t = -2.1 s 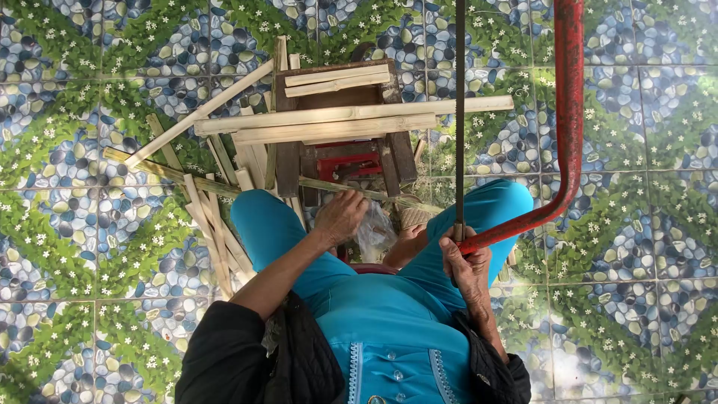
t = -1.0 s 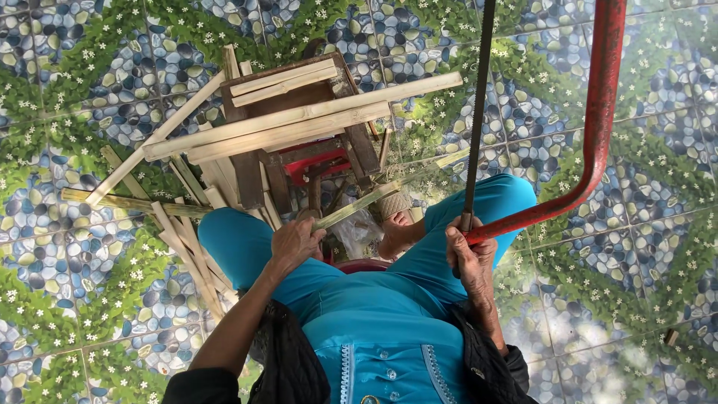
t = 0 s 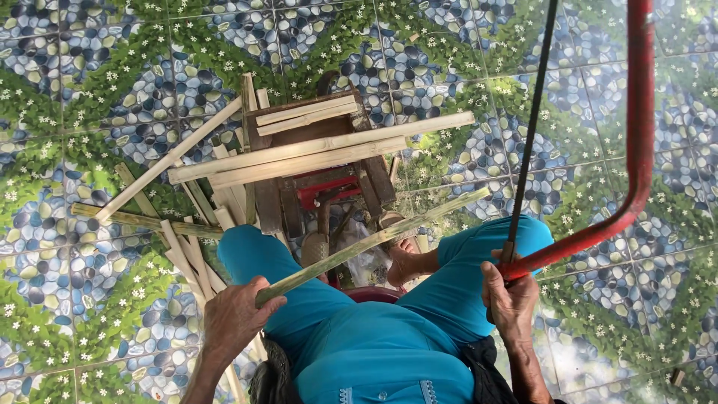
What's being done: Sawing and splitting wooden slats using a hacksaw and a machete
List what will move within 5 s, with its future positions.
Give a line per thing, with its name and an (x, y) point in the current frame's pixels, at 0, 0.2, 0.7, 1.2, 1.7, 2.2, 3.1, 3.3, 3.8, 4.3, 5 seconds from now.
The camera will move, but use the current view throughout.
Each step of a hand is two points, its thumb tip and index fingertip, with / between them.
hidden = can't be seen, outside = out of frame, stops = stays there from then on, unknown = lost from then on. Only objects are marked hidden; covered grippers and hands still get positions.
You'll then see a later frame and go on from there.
red-framed hacksaw: (583, 146) (616, 215) (469, 133) (359, 125) (363, 126) (358, 129) (333, 137) (335, 139) (348, 149) (349, 162) (352, 161)
long green-backed bamboo slat: (376, 239) (386, 189) (328, 116) (326, 133) (319, 135) stops
left hand: (285, 299)/(266, 296) (278, 270)/(262, 274) (231, 198)/(210, 201) (221, 183)/(204, 181) (191, 165)/(194, 165) (191, 163)/(199, 157) (306, 133)/(266, 104) (323, 141)/(285, 107) (321, 145)/(297, 117) stops
right hand: (488, 264)/(492, 257) (506, 257)/(504, 249) (417, 239)/(420, 230) (375, 245)/(384, 247) (375, 251)/(379, 247) (372, 257)/(361, 269) (367, 249)/(338, 249) (366, 248)/(334, 250) (352, 261)/(344, 274) (353, 282)/(341, 286) (355, 285)/(343, 289)

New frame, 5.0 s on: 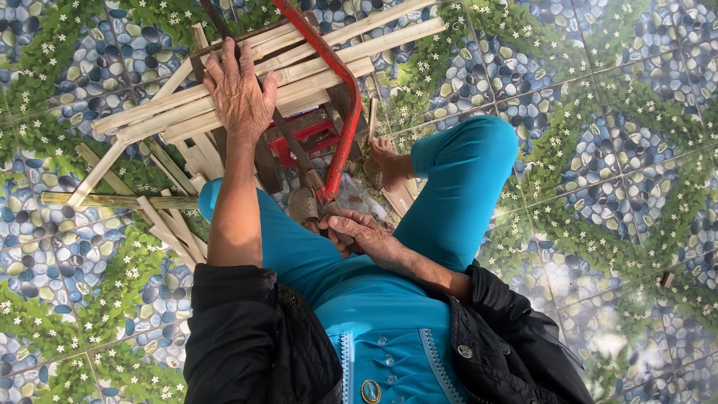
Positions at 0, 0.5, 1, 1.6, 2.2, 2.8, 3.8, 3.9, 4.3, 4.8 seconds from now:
red-framed hacksaw: (309, 84) (307, 79) (310, 89) (306, 91) (304, 86) (306, 86) (296, 81) stops
short tan wooden slat: hidden hidden (481, 203) (414, 94) (457, 61) (428, 97) (336, 87) (313, 76) (251, 72) (254, 88)
left hand: (274, 75)/(246, 47) (274, 77)/(248, 49) (273, 78)/(249, 52) (270, 79)/(244, 53) (271, 79)/(245, 52) (270, 80)/(245, 52) (269, 82)/(246, 53) (259, 76)/(249, 56) (245, 64)/(261, 75) (247, 69)/(260, 61)
right hand: (333, 218)/(323, 227) (332, 222)/(324, 229) (331, 223)/(325, 230) (415, 120)/(442, 117) (440, 83)/(429, 87) (420, 113)/(407, 114) (355, 126)/(355, 114) (340, 113)/(341, 96) (277, 80)/(278, 101) (345, 139)/(379, 107)

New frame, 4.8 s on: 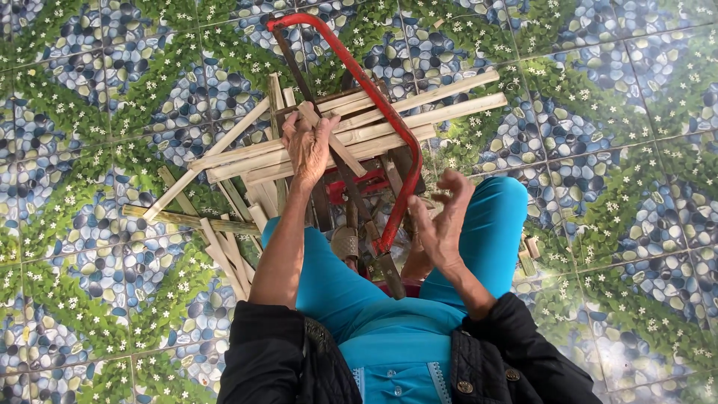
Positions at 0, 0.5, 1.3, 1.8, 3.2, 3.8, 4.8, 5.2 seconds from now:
red-framed hacksaw: (365, 135) (367, 135) (442, 123) (550, 111) (517, 95) (519, 94) (456, 89) (491, 76)
short tan wooden slat: (333, 141) (330, 133) (292, 124) (316, 93) (307, 134) (297, 155) (296, 152) (331, 131)
pair of short pale slats: (342, 105) (342, 105) (342, 105) (342, 105) (316, 101) (292, 127) (293, 121) (348, 106)
left hand: (325, 122)/(336, 115) (319, 117)/(326, 99) (292, 105)/(304, 98) (326, 97)/(323, 92) (313, 142)/(304, 134) (303, 158)/(283, 145) (297, 162)/(288, 150) (344, 135)/(337, 122)
right hand: (411, 195)/(448, 169) (389, 229)/(374, 234) (420, 237)/(426, 211) (478, 221)/(494, 201) (470, 226)/(485, 205) (469, 226)/(482, 206) (405, 196)/(406, 192) (418, 186)/(415, 190)

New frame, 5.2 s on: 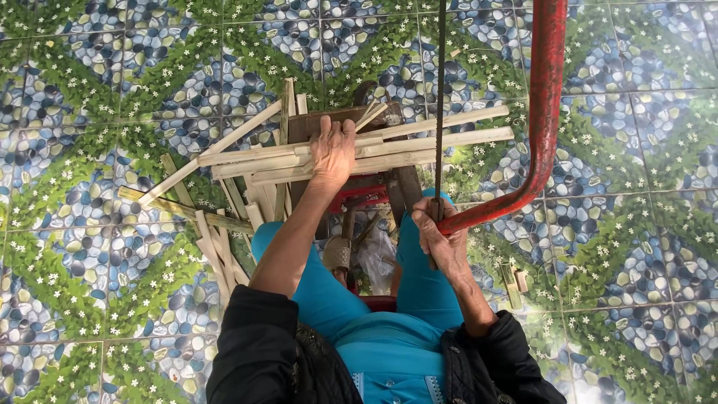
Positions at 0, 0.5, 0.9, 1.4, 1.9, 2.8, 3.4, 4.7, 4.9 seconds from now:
red-framed hacksaw: (499, 118) (505, 123) (474, 123) (459, 128) (477, 114) (483, 119) (488, 128) (525, 139) (542, 142)
short tan wooden slat: (339, 146) (343, 160) (342, 148) (342, 148) (342, 151) (344, 167) (331, 149) (393, 249) (386, 232)
pair of short pale slats: (359, 123) (372, 137) (368, 125) (368, 128) (370, 132) (373, 147) (359, 125) (411, 260) (406, 251)
left hand: (351, 151)/(346, 137) (362, 153)/(352, 151) (360, 141)/(350, 140) (358, 142)/(350, 141) (358, 147)/(352, 145) (356, 171)/(354, 163) (344, 156)/(341, 145) (418, 254)/(414, 262) (401, 267)/(413, 256)
right hand: (417, 212)/(413, 215) (418, 205)/(423, 213) (417, 224)/(427, 213) (418, 216)/(430, 209) (415, 212)/(424, 207) (414, 215)/(422, 210) (423, 219)/(428, 214) (412, 239)/(422, 245) (422, 231)/(428, 239)

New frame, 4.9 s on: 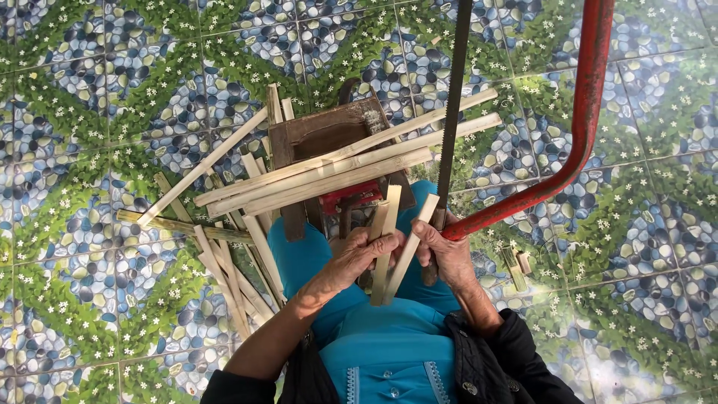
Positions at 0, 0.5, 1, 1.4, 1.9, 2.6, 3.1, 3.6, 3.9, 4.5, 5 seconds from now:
red-framed hacksaw: (522, 123) (514, 131) (560, 126) (596, 123) (598, 112) (593, 134) (588, 131) (578, 127) (576, 128) (578, 129) (573, 132)
short tan wooden slat: (376, 230) (394, 232) (333, 164) (330, 120) stops
pair of short pale slats: (397, 247) (404, 247) (430, 239) (451, 246) stops
left hand: (394, 264)/(405, 251) (404, 245)/(411, 237) (351, 160)/(353, 142) (348, 125)/(346, 114) (349, 126)/(347, 116) (345, 125)/(343, 118) stops
right hand: (412, 225)/(419, 232) (427, 227)/(431, 215) (448, 216)/(448, 212) (473, 223)/(473, 216) (478, 226)/(484, 212) (469, 227)/(472, 218) stops

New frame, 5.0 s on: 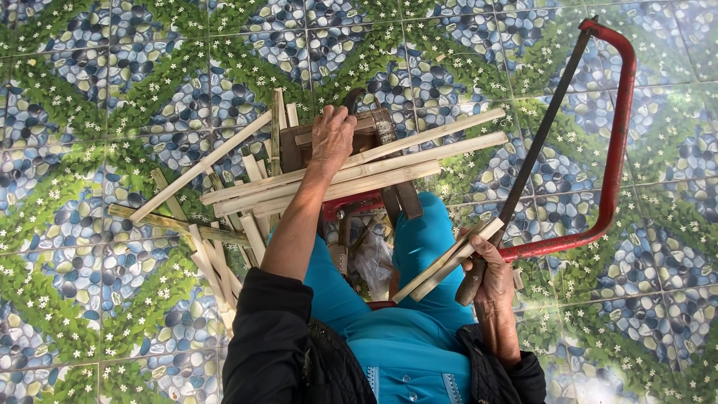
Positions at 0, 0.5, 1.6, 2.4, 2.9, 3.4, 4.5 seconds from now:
red-framed hacksaw: (572, 155) (571, 152) (563, 159) (566, 160) (563, 161) (561, 162) (557, 164)

